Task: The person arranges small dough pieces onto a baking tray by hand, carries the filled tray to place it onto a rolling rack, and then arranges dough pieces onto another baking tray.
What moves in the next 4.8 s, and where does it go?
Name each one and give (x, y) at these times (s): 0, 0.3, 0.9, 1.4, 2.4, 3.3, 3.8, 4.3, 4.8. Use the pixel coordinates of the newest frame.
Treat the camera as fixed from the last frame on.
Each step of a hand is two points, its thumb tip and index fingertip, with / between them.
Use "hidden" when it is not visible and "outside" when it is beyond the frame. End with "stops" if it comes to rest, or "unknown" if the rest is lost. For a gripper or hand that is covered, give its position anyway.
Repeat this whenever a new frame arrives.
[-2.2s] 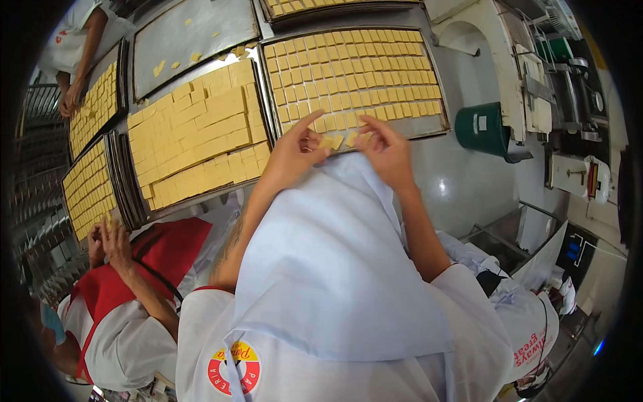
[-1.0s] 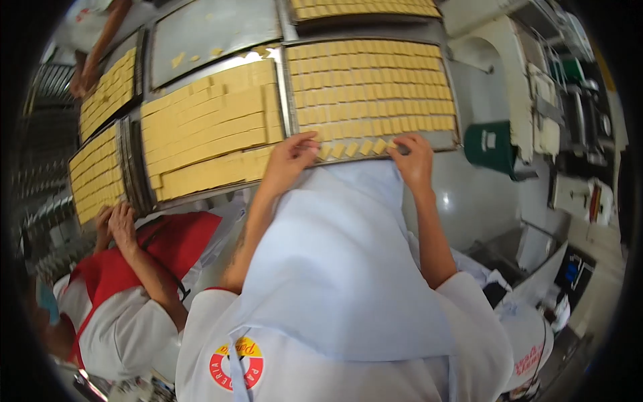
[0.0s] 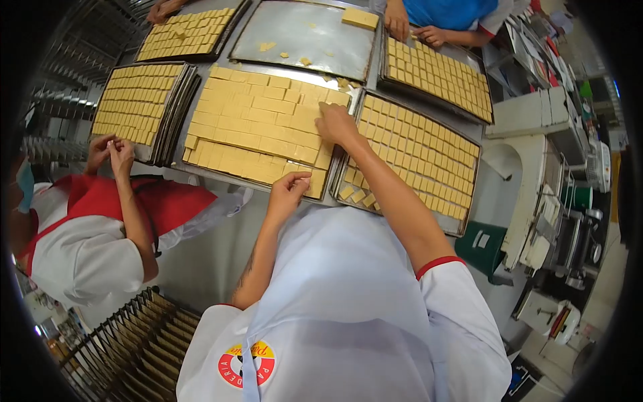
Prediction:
stack of yellow dough pieces: (325, 109) (317, 115) (306, 113) (322, 109) (348, 143) (368, 169) (373, 175) (351, 165) (359, 173)
small yellow dough piece: hidden hidden hidden hidden hidden hidden (392, 178) (446, 209) (427, 217)
left hand: (308, 181)/(310, 175) (304, 175)/(303, 168) (307, 171)/(309, 166) (301, 147)/(301, 140) (359, 149)/(359, 133) (375, 176)/(370, 168) (382, 183)/(377, 173) (357, 172)/(355, 161) (363, 178)/(362, 169)
right hand: (316, 121)/(322, 108) (309, 117)/(321, 105) (306, 120)/(317, 106) (324, 117)/(331, 106) (360, 150)/(359, 130) (386, 176)/(382, 163) (392, 182)/(391, 167) (446, 212)/(448, 209) (429, 219)/(435, 217)

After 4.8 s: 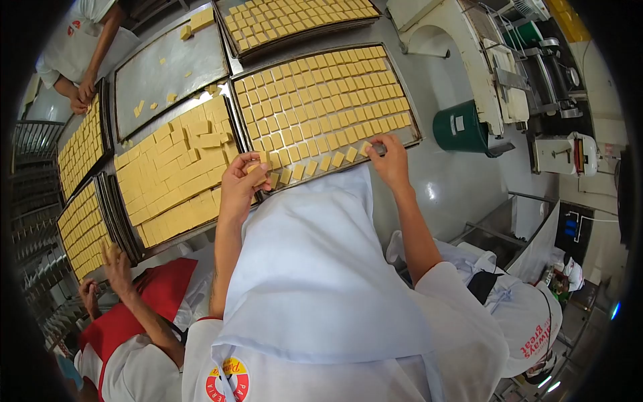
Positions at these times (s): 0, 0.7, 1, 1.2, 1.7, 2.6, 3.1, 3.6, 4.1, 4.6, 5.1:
stack of yellow dough pieces: (257, 163) (305, 170) (285, 169) (270, 174) (269, 163) (285, 156) (280, 160) (260, 160) (264, 164) (266, 166) (302, 164)
small yellow dough piece: hidden (321, 163) (388, 130) (378, 146) stops
small yellow dough piece: hidden hidden hidden hidden hidden (297, 148) (301, 149) (395, 123) (391, 141) stops
left hand: (263, 165)/(260, 156) (314, 171)/(316, 166) (283, 154)/(296, 154) (265, 171)/(281, 157) (270, 163)/(273, 144) (297, 156)/(290, 141) (302, 156)/(292, 145) (266, 152)/(270, 146) (265, 150)/(272, 150) (269, 154)/(272, 150) (323, 169)/(320, 139)
right hand: (369, 149)/(375, 143) (324, 167)/(320, 153) (387, 134)/(388, 129) (383, 146)/(386, 139) (379, 147)/(383, 141) (308, 154)/(301, 138) (308, 154)/(304, 131) (394, 126)/(397, 117) (395, 143)/(399, 135) (391, 146)/(394, 140) (326, 166)/(326, 148)

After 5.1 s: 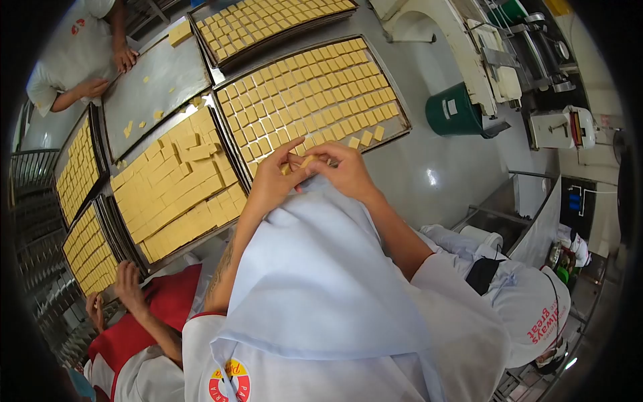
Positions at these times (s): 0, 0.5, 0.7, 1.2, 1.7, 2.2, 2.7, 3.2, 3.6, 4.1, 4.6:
stack of yellow dough pieces: (288, 168) (249, 165) (246, 171) (260, 151) (275, 153) (275, 156) (259, 163) (252, 183) (254, 176) (254, 180) hidden
small yellow dough piece: (307, 161) (390, 129) stops
small yellow dough piece: hidden hidden hidden hidden hidden hidden (280, 155) (399, 119) (400, 125) (398, 125) hidden
left hand: (309, 170)/(304, 140) (249, 159)/(252, 151) (246, 161)/(250, 153) (264, 157)/(260, 135) (275, 161)/(272, 142) (276, 166)/(266, 146) (267, 171)/(261, 152) (247, 172)/(253, 169) (249, 165)/(255, 162) (249, 168)/(254, 166) (246, 170)/(250, 165)
right hand: (312, 167)/(311, 148) (393, 129)/(395, 122) (393, 127)/(396, 119) (381, 125)/(383, 116) (286, 155)/(281, 138) (283, 162)/(275, 146) (283, 161)/(277, 143) (400, 119)/(402, 110) (403, 124)/(404, 117) (400, 130)/(403, 121) (401, 122)/(400, 113)

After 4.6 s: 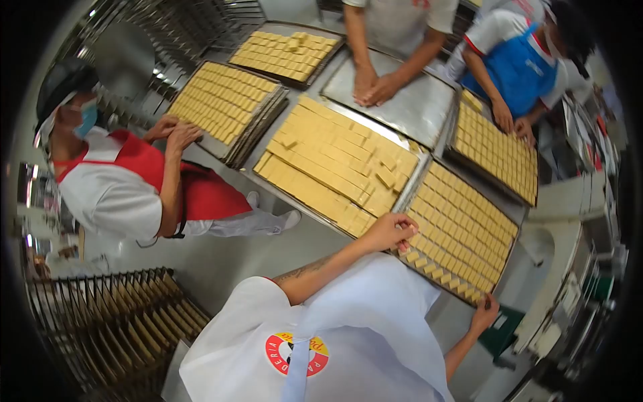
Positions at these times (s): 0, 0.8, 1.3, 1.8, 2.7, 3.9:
metal baking tray of dough pieces: (457, 231) (457, 231) (457, 231) (453, 236) (448, 234) (407, 258)
left hand: (414, 231)/(415, 230) (392, 233)/(390, 231) (409, 242)/(405, 240) (399, 210)/(402, 205) (410, 204)/(404, 206) (339, 298)/(338, 296)
right hand: (485, 299)/(490, 295) (502, 267)/(496, 266) (504, 291)/(508, 284) (502, 281)/(503, 283) (504, 273)/(499, 273) (498, 254)/(498, 266)

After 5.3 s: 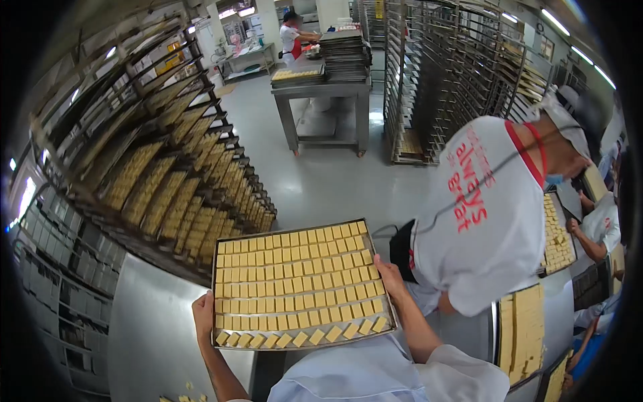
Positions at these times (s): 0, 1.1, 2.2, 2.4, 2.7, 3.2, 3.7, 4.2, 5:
metal baking tray of dough pieces: (298, 285) (385, 91) (443, 15) (440, 14) (436, 6) (430, 9) (426, 7) (431, 10) hidden
left hand: (209, 291)/(219, 301) (346, 69)/(359, 70) (411, 2)/outside (412, 3)/(422, 0) (419, 7)/(428, 7) (416, 71)/(421, 76) (391, 85)/(394, 88) (382, 91)/(385, 93) (408, 112)/(412, 114)
right hand: (376, 256)/(364, 270) (423, 116)/(419, 119) (456, 14)/(456, 15) (452, 10)/(453, 12) (443, 5)/(445, 4) (432, 3)/(435, 7) (432, 5)/(432, 10) (428, 5)/(427, 11) (441, 116)/(436, 117)

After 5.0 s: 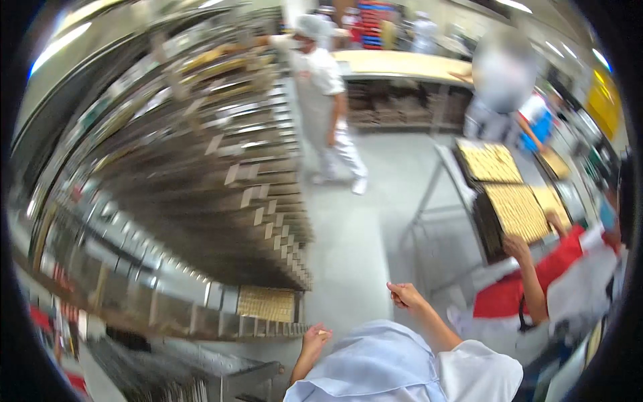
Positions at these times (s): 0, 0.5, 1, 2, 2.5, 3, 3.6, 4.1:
stack of yellow dough pieces: hidden (415, 337) (498, 364) (576, 320) (599, 258) (591, 225) (571, 208) (570, 208)
small yellow dough piece: hidden hidden hidden hidden hidden (594, 222) (560, 184) (558, 184)
left hand: (327, 335)/(323, 325) (416, 340)/(420, 334) (499, 367)/(499, 361) (578, 319)/(577, 315) (600, 258)/(598, 255) (591, 226)/(590, 223) (573, 210)/(570, 206) (572, 209)/(569, 207)
right hand: (389, 285)/(389, 297) (443, 331)/(437, 341) (514, 376)/(508, 381) (577, 320)/(575, 318) (599, 260)/(598, 256) (591, 226)/(591, 223) (559, 185)/(558, 183) (557, 186)/(555, 183)

